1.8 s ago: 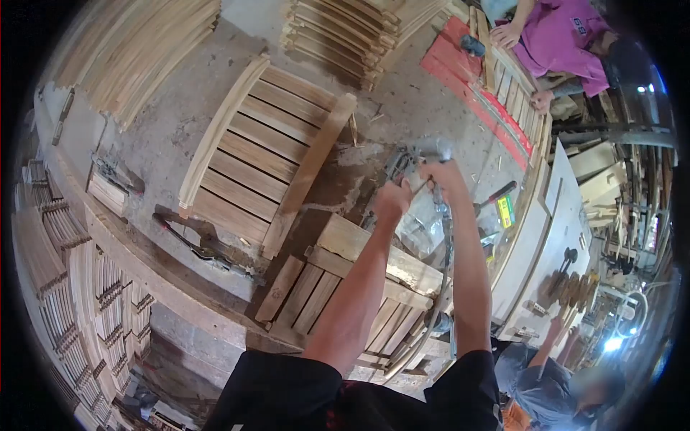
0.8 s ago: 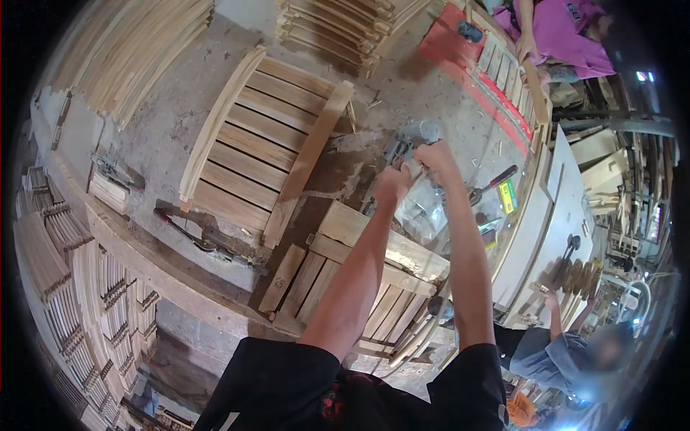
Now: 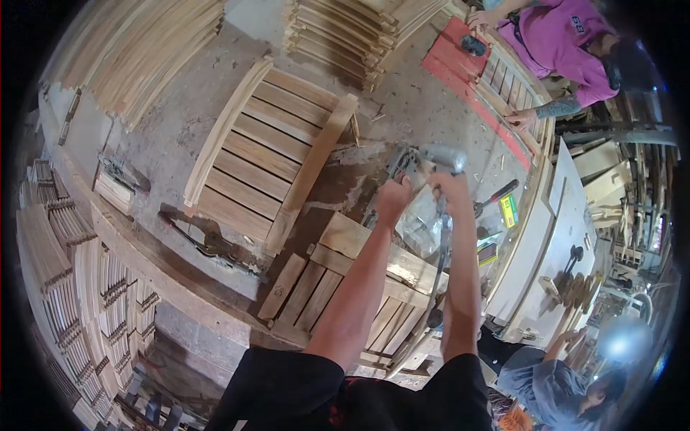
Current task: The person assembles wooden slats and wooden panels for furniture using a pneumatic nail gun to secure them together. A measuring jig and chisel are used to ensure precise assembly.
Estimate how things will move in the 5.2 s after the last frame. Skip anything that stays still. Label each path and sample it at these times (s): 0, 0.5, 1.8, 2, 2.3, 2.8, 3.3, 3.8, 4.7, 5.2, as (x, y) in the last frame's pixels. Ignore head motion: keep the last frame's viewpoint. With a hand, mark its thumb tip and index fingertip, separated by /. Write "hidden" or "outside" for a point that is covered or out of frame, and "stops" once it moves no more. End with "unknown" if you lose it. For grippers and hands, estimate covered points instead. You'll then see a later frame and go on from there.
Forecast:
silver pneumatic screw gun: (445, 161) (449, 329) (464, 266) (460, 235) (456, 207) (447, 186) (453, 165) (454, 164) (448, 164) (463, 182)
handful of small dark screws: hidden hidden (424, 223) (422, 202) (425, 190) (418, 178) hidden hidden hidden hidden
left hand: (407, 177)/(397, 189) (402, 214)/(406, 223) (429, 210)/(428, 218) (426, 188)/(426, 196) (425, 173)/(430, 176) (417, 164)/(422, 161) (423, 208)/(423, 212) (424, 231)/(420, 223) (428, 228)/(426, 223) (430, 236)/(426, 236)
right hand: (432, 177)/(432, 176) (425, 344)/(431, 327) (454, 281)/(454, 270) (447, 248)/(447, 240) (445, 223)/(448, 217) (440, 201)/(443, 197) (446, 184)/(449, 188) (447, 184)/(451, 187) (440, 184)/(443, 187) (450, 199)/(451, 199)

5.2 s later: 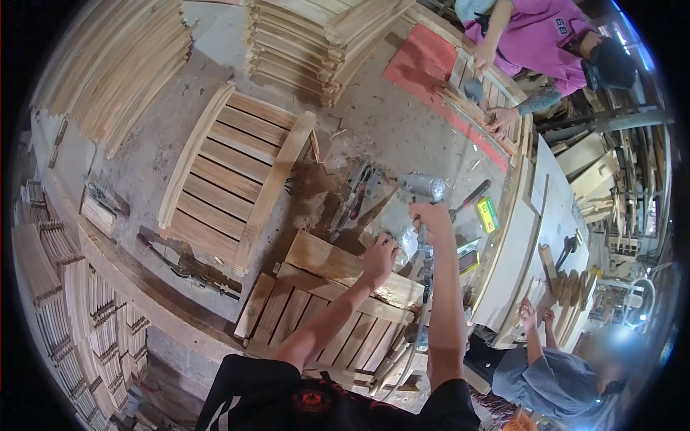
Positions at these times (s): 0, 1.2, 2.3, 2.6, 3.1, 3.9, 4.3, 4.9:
silver pneumatic screw gun: (425, 189) (432, 217) (410, 187) (408, 186) (408, 184) (407, 181) (405, 180) (412, 178)
handful of small dark screws: hidden (387, 204) (380, 239) (382, 239) (381, 238) hidden hidden hidden
left hand: (398, 249)/(394, 248) (385, 189)/(387, 195) (382, 223)/(382, 233) (381, 222)/(382, 234) (380, 221)/(382, 232) (381, 221)/(383, 231) stops
right hand: (412, 208)/(413, 208) (419, 238)/(420, 226) (398, 204)/(401, 199) (398, 202)/(400, 199) stops

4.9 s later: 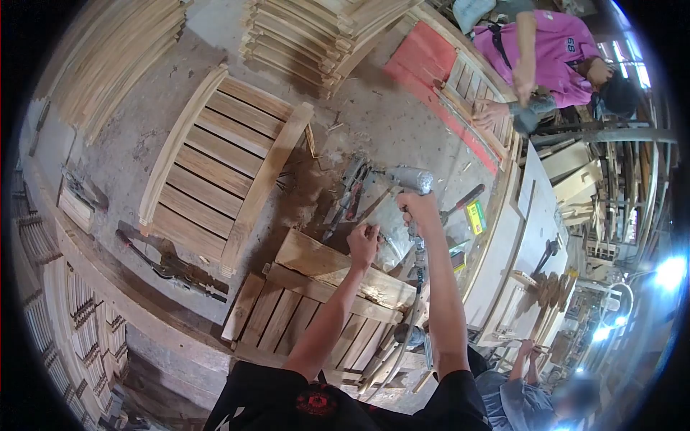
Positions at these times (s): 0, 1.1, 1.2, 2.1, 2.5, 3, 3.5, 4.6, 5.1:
silver pneumatic screw gun: (413, 181) (412, 180) (413, 179) (416, 177) (415, 178) (424, 219) (421, 204) (405, 178) (412, 184)
handful of small dark screws: hidden hidden hidden hidden hidden (384, 209) (383, 194) hidden hidden
left hand: (379, 225)/(378, 234) (381, 217)/(379, 227) (380, 217)/(379, 227) (380, 219)/(378, 229) (381, 219)/(379, 229) (378, 190)/(382, 198) (379, 176)/(385, 180) (364, 193)/(352, 194) (364, 191)/(352, 192)
right hand: (401, 201)/(405, 201) (400, 202)/(400, 195) (401, 201)/(400, 196) (406, 197)/(405, 197) (405, 201)/(405, 199) (411, 238)/(414, 225) (409, 223)/(411, 210) (399, 198)/(402, 198) (399, 203)/(402, 205)

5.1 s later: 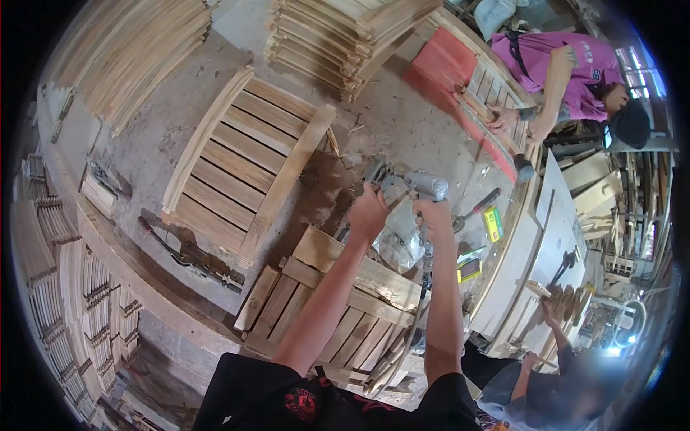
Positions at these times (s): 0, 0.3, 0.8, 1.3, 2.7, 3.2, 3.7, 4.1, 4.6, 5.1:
silver pneumatic screw gun: (428, 186) (430, 187) (429, 174) (431, 172) (405, 355) (405, 353) (407, 355) (388, 347) (358, 285) (375, 217)
handful of small dark screws: hidden hidden hidden hidden hidden (393, 249) (405, 269) (342, 280) (333, 238) (357, 203)
left hand: (381, 191)/(370, 192) (381, 191)/(371, 192) (380, 193)/(372, 191) (381, 191)/(371, 190) (404, 245)/(401, 239) (401, 239)/(402, 240) (412, 258)/(415, 268) (353, 268)/(352, 276) (346, 223)/(341, 234) (363, 184)/(365, 190)
right hand: (415, 205)/(418, 206) (417, 206)/(418, 203) (420, 194)/(424, 197) (420, 191)/(425, 194) (390, 370)/(397, 351) (393, 366)/(396, 354) (394, 367)/(399, 356) (372, 361)/(376, 352) (342, 299)/(344, 296) (361, 232)/(366, 230)

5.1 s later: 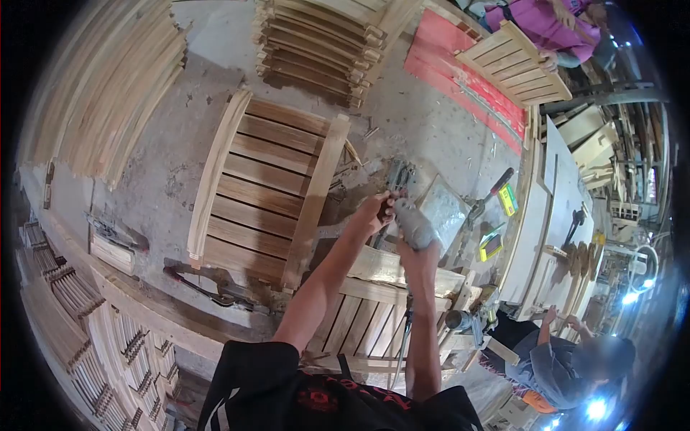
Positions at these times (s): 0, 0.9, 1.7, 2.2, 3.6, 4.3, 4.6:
silver pneumatic screw gun: (413, 225) (414, 193) (418, 188) (414, 188) (415, 187) (414, 218) (415, 203)
left hand: (389, 190)/(393, 196) (388, 192)/(390, 190) (420, 245)/(420, 233) (410, 225)/(419, 217) (368, 216)/(369, 225) (384, 186)/(384, 197) (387, 188)/(384, 191)
right hand: (403, 242)/(406, 239) (406, 209)/(408, 214) (410, 212)/(412, 214) (406, 209)/(408, 216) (405, 208)/(407, 215) (404, 240)/(407, 236) (406, 221)/(411, 223)

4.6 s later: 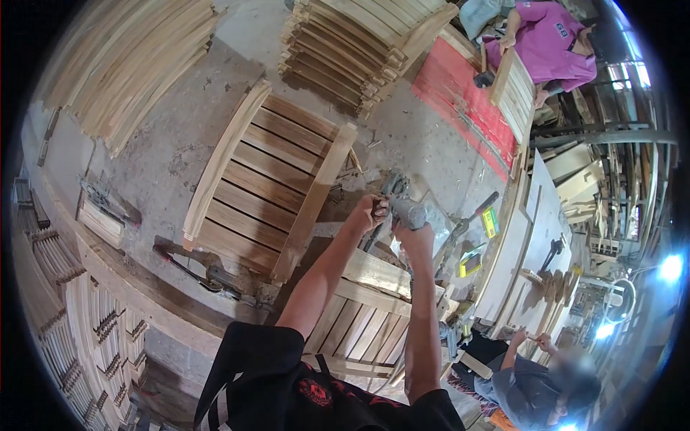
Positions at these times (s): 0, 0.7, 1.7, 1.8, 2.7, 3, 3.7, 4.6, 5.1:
silver pneumatic screw gun: (409, 212) (415, 198) (414, 199) (413, 199) (411, 199) (409, 194) (412, 195) stops
left hand: (382, 197)/(379, 199) (376, 220)/(382, 227) (394, 209)/(400, 221) (395, 209)/(400, 220) (397, 209)/(404, 214) (398, 212)/(402, 214) (402, 211)/(405, 215) (395, 208)/(401, 212) (395, 207)/(401, 217)

